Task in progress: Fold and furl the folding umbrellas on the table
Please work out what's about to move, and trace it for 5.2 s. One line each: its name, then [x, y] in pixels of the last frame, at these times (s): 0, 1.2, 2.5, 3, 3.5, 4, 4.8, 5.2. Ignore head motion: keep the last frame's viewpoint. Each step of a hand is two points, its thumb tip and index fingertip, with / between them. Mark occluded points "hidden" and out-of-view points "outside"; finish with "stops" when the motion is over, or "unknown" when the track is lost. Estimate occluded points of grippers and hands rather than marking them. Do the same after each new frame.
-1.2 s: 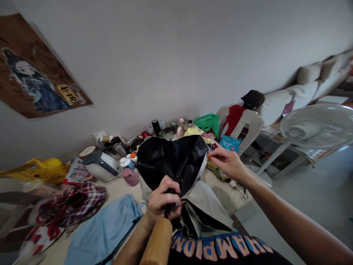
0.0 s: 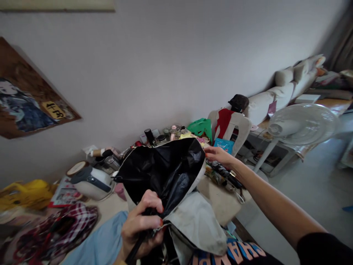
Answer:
beige folding umbrella with black lining and wooden handle: [164, 188] [166, 195] [172, 193] [175, 194] [174, 193] stops
left hand: [165, 226]/[163, 226] [165, 228]/[163, 225] [165, 233]/[161, 231] [166, 244]/[164, 240] [170, 230]/[168, 227] [181, 215]/[173, 202] [164, 197]/[161, 198] [165, 199]/[162, 201]
right hand: [205, 157]/[201, 153] [199, 205]/[183, 198] [213, 164]/[213, 150] [215, 148]/[219, 149] [217, 158]/[219, 156] [188, 209]/[179, 209] [209, 204]/[194, 207] [210, 177]/[208, 179]

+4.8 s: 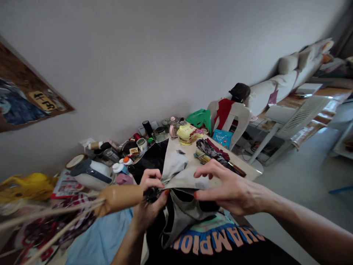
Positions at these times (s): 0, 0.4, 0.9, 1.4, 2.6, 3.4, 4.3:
beige folding umbrella with black lining and wooden handle: [172, 188] [173, 185] [173, 183] [170, 185] [171, 187] [177, 194] [179, 193]
left hand: [165, 187]/[162, 188] [166, 189]/[162, 191] [172, 190]/[170, 193] [174, 200]/[170, 204] [191, 201]/[189, 197] [196, 196]/[178, 160] [175, 180]/[175, 164]
right hand: [210, 193]/[195, 196] [211, 167]/[208, 168] [222, 181]/[221, 180] [224, 185]/[226, 184] [184, 183]/[181, 189] [180, 185]/[184, 185] [179, 178]/[182, 179]

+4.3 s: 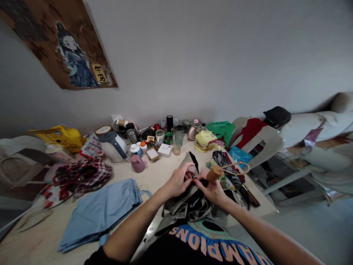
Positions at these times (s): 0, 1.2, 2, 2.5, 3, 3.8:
beige folding umbrella with black lining and wooden handle: [192, 193] [198, 179] [200, 184] [201, 177] [205, 177] [203, 158]
left hand: [191, 180]/[196, 165] [186, 177]/[178, 163] [172, 175]/[176, 173] [178, 179]/[177, 180] [171, 171]/[167, 171] [184, 161]/[206, 177]
right hand: [196, 179]/[197, 182] [202, 163]/[204, 168] [200, 162]/[202, 166] [207, 158]/[210, 162] [209, 158]/[212, 163] [186, 172]/[189, 173]

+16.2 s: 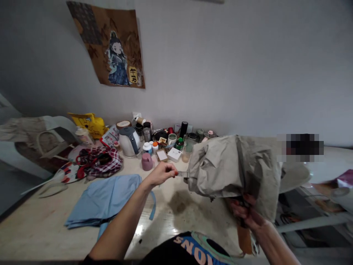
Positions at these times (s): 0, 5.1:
beige folding umbrella with black lining and wooden handle: [234, 171] [206, 183]
left hand: [178, 172]/[176, 174] [184, 144]/[183, 150]
right hand: [240, 199]/[239, 199] [218, 202]/[223, 208]

